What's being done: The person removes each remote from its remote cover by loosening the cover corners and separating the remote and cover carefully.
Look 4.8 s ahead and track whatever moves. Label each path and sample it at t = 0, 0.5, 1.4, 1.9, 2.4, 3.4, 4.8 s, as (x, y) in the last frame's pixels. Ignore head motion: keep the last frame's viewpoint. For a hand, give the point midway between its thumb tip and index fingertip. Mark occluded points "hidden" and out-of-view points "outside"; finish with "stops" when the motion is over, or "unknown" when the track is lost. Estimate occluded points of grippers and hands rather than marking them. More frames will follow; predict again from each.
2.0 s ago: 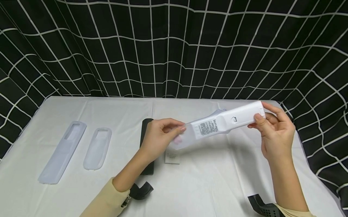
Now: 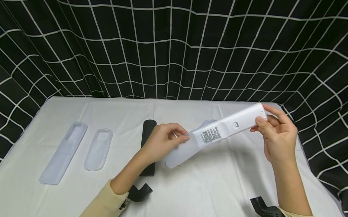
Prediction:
long white remote with QR code: (230, 125) (238, 122) (246, 125) (237, 131) (226, 139) (208, 147) (203, 149)
translucent silicone remote cover: (190, 145) (189, 144) (185, 137) (184, 138) (181, 136) (173, 135) (163, 139)
left hand: (194, 135) (193, 135) (191, 129) (190, 129) (185, 128) (175, 130) (166, 135)
right hand: (258, 111) (266, 109) (273, 107) (261, 111) (243, 114) (217, 120) (208, 121)

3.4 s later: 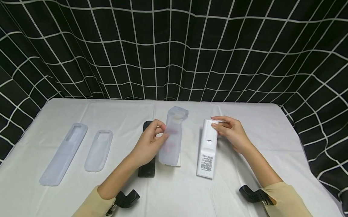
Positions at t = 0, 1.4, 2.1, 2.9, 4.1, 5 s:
long white remote with QR code: (208, 148) (203, 150) (203, 155) stops
translucent silicone remote cover: (173, 137) (162, 141) (160, 145) (157, 149) (158, 153) (153, 153)
left hand: (175, 131) (166, 136) (164, 139) (162, 142) (163, 147) (157, 147)
right hand: (216, 121) (208, 122) (192, 119) (175, 121) stops

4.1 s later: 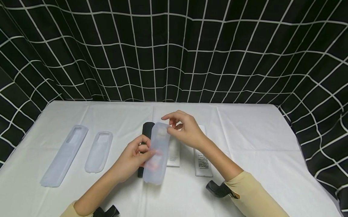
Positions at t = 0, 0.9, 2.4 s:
translucent silicone remote cover: (157, 153) (152, 153) (130, 150)
left hand: (162, 146) (156, 147) (138, 144)

